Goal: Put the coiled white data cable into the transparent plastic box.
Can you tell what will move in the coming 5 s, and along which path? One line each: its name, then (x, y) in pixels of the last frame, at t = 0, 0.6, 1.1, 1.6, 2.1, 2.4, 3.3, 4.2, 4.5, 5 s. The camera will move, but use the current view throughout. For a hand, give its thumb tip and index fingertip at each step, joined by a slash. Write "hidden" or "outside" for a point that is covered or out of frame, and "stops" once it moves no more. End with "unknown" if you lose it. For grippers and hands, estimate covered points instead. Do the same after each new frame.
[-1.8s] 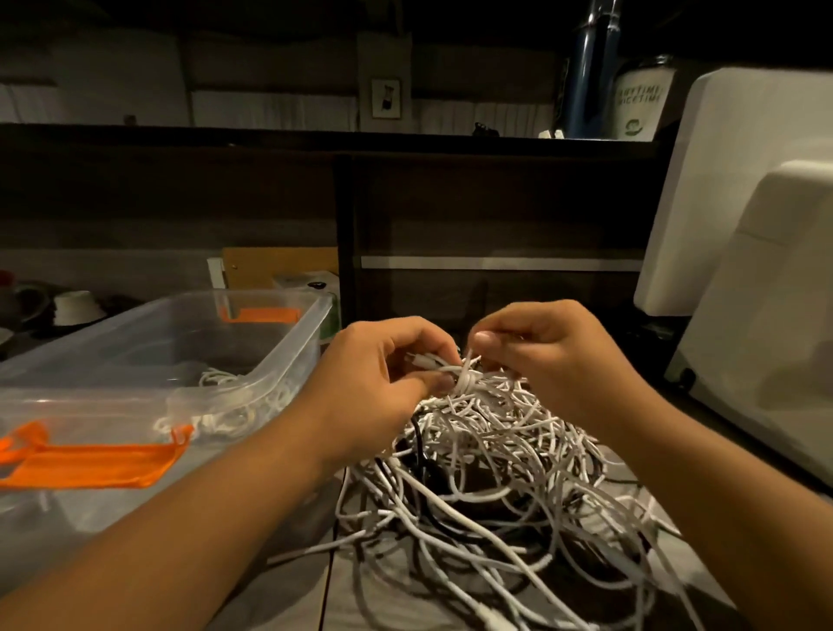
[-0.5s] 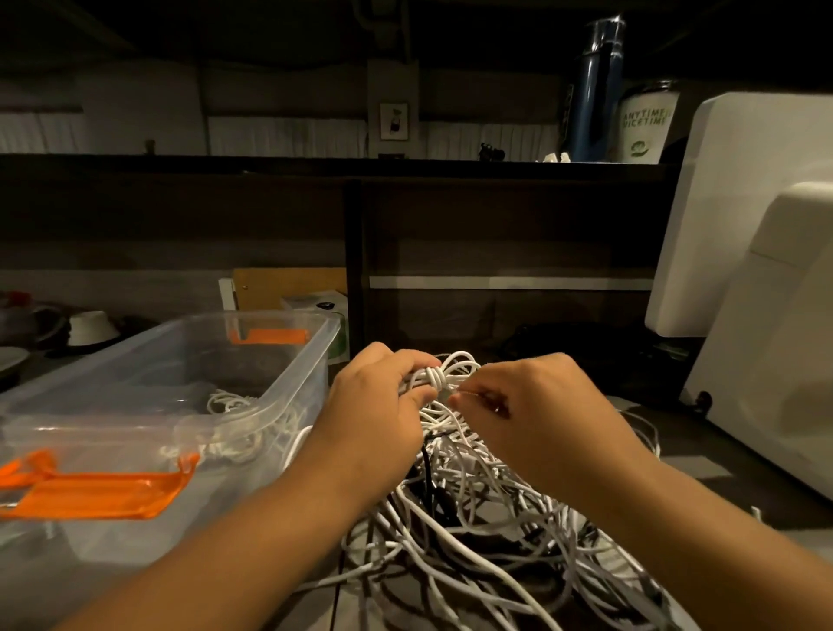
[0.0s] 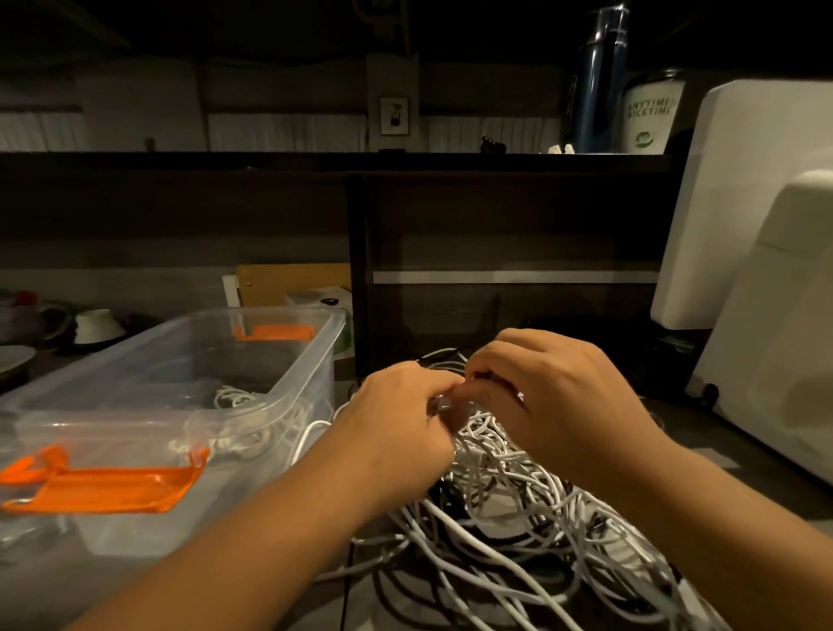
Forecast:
coiled white data cable: (445, 401) (467, 396) (438, 355) (454, 362) (453, 366) (455, 368) (451, 378) (443, 379) (460, 362) (472, 285)
left hand: (446, 409)/(475, 412) (488, 408)/(493, 398) (440, 366)/(437, 365) (467, 383)/(456, 364) (473, 384)/(461, 373) (476, 384)/(459, 375) (462, 383)/(452, 365) (460, 391)/(442, 347) (435, 372)/(420, 353) (441, 273)/(433, 273)
right hand: (463, 375)/(466, 380) (460, 366)/(460, 371) (461, 364)/(456, 362) (468, 349)/(464, 389) (463, 358)/(443, 353) (469, 350)/(449, 347) (473, 365)/(452, 370) (476, 356)/(465, 361) (495, 347)/(489, 346) (509, 268)/(500, 260)

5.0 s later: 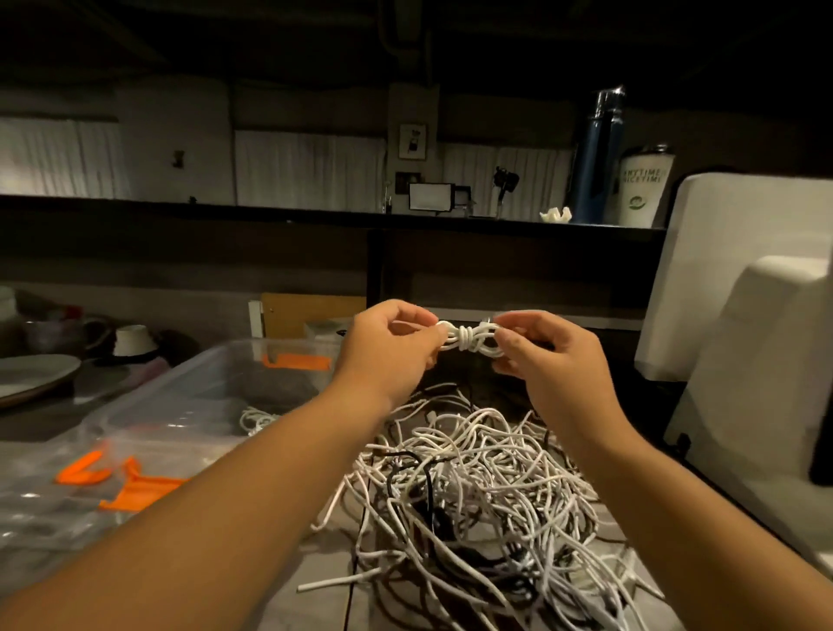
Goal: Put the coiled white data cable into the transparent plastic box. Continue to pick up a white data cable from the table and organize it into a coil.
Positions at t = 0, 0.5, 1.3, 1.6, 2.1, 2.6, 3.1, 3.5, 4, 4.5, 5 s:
coiled white data cable: (469, 338) (319, 323) (268, 424) stops
long white data cable: hidden hidden hidden hidden hidden (442, 456) (486, 397) (425, 378) (472, 355) (435, 337) (390, 355)
left hand: (443, 329)/(436, 328) (286, 323)/(284, 310) (270, 364)/(273, 368) (339, 355)/(351, 354) (432, 406)/(459, 407) (424, 442)/(442, 440) (454, 412)/(462, 418) (397, 373)/(407, 388) (504, 455)/(495, 436) (453, 404)/(465, 416) (424, 377)/(436, 388)
right hand: (499, 329)/(492, 322) (336, 331)/(341, 313) (278, 366)/(282, 372) (343, 349)/(343, 355) (446, 394)/(446, 402) (452, 467)/(425, 472) (480, 400)/(464, 389) (459, 408)/(453, 414) (487, 375)/(464, 392) (463, 385)/(444, 394) (433, 432)/(424, 442)

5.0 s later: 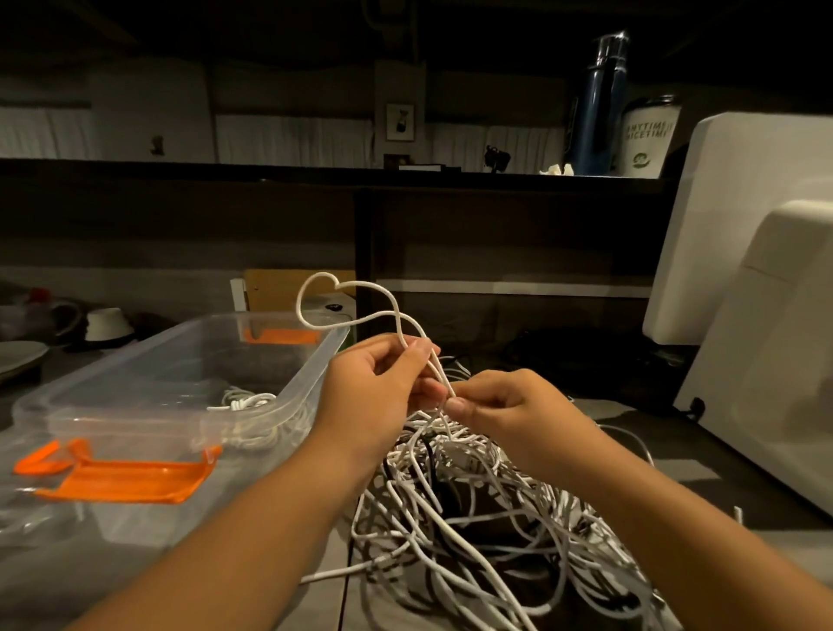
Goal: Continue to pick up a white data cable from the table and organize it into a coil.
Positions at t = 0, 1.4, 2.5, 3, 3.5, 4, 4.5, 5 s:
long white data cable: (384, 319) (425, 346) (435, 311) (465, 351) (425, 336) (460, 327) (412, 338) (467, 334)
left hand: (422, 342)/(436, 354) (399, 329)/(404, 359) (418, 319)/(450, 344) (477, 382)/(478, 390) (432, 328)/(441, 339) (459, 351)/(473, 394) (420, 320)/(448, 366) (453, 354)/(474, 388)
right hand: (435, 402)/(425, 414) (456, 418)/(442, 423) (450, 382)/(440, 381) (503, 326)/(485, 323) (462, 381)/(457, 390) (507, 326)/(484, 329) (445, 388)/(443, 385) (521, 316)/(498, 326)

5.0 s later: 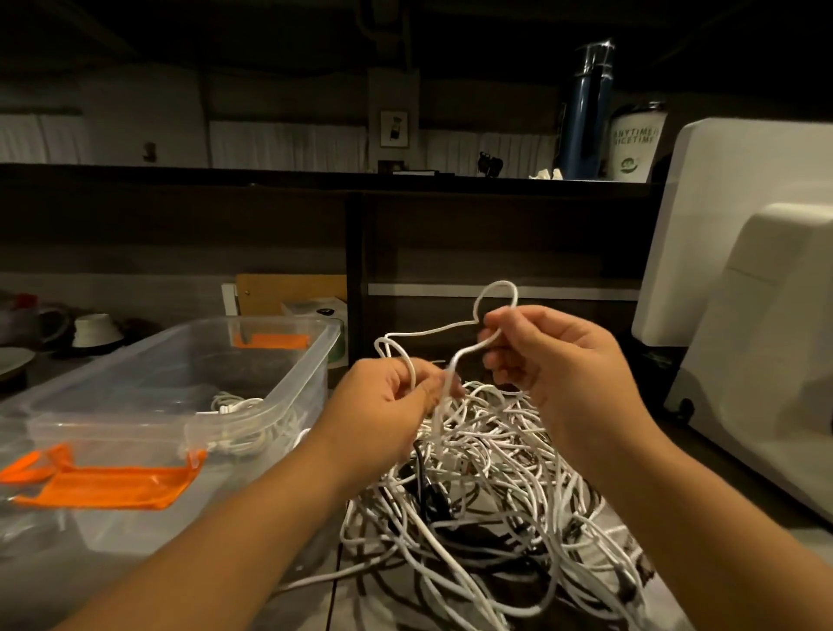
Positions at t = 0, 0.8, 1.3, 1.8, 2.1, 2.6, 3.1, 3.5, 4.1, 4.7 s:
long white data cable: (456, 336) (435, 339) (454, 317) (463, 351) (470, 359) (476, 365) (455, 355) (458, 357) (428, 396) (449, 389)
left hand: (442, 356)/(463, 390) (414, 332)/(453, 364) (418, 331)/(468, 373) (444, 367)/(437, 418) (427, 366)/(375, 436) (437, 380)/(395, 421) (432, 392)/(451, 389) (452, 366)/(474, 411) (383, 329)/(426, 344) (434, 369)/(444, 422)
right hand: (508, 318)/(486, 327) (444, 374)/(440, 384) (443, 382)/(432, 379) (476, 339)/(464, 350) (473, 340)/(468, 364) (479, 338)/(460, 374) (467, 351)/(465, 367) (472, 349)/(466, 369) (406, 432)/(382, 409) (442, 390)/(465, 401)

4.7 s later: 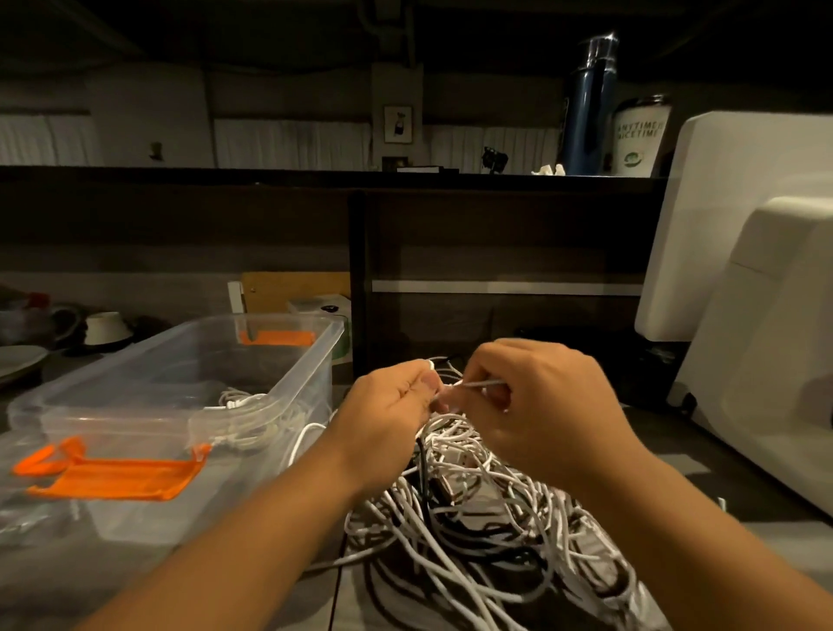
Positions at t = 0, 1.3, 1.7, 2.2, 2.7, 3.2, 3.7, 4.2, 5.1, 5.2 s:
long white data cable: (449, 384) (408, 361) (443, 384) (453, 382) (402, 342) (415, 362) (443, 402) (425, 350) (416, 368) (419, 370)
left hand: (435, 364)/(444, 415) (454, 370)/(441, 377) (487, 403)/(461, 418) (474, 413)/(503, 422) (428, 368)/(464, 329) (474, 391)/(461, 369) (495, 450)/(499, 409) (431, 404)/(473, 365) (454, 362)/(457, 387) (452, 357)/(460, 392)
right hand: (441, 385)/(465, 396) (413, 414)/(421, 422) (472, 362)/(472, 361) (477, 354)/(470, 351) (400, 430)/(395, 438) (450, 416)/(450, 424) (457, 378)/(476, 362) (452, 427)/(435, 456) (425, 413)/(435, 436) (432, 411)/(434, 418)

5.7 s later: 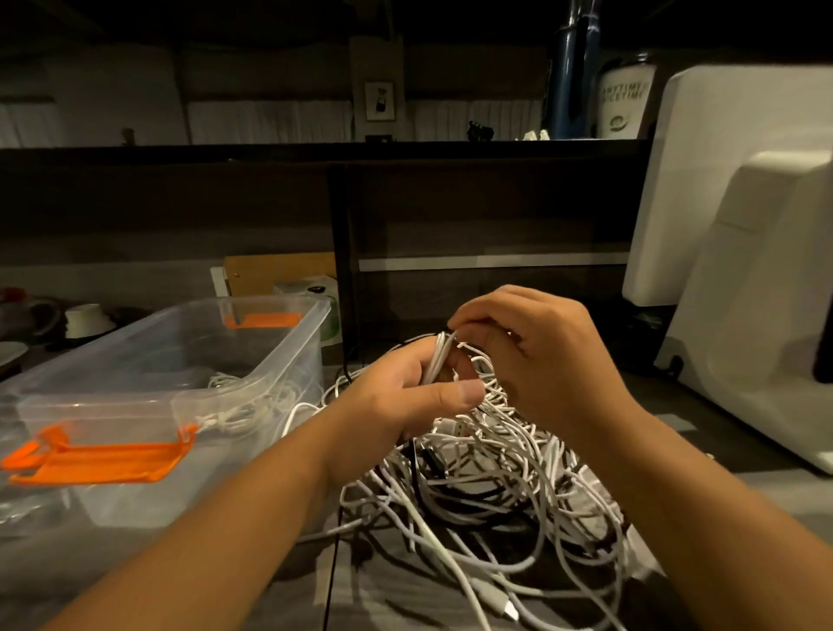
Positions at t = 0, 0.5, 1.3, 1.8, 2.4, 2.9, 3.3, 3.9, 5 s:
long white data cable: (440, 358) (421, 324) (404, 349) (436, 366) (407, 326) (366, 317) (388, 317) (435, 347) (381, 338)
left hand: (485, 395)/(483, 380) (432, 356)/(466, 339) (472, 366)/(444, 369) (479, 429)/(477, 395) (426, 333)/(442, 336) (387, 303)/(411, 295) (458, 320)/(432, 322) (447, 343)/(440, 396) (383, 278)/(427, 302)
right hand: (472, 320)/(455, 320) (442, 384)/(431, 399) (437, 397)/(464, 411) (464, 328)/(455, 320) (435, 362)/(421, 389) (375, 418)/(381, 428) (403, 389)/(415, 396) (440, 338)/(453, 347) (397, 408)/(389, 408)

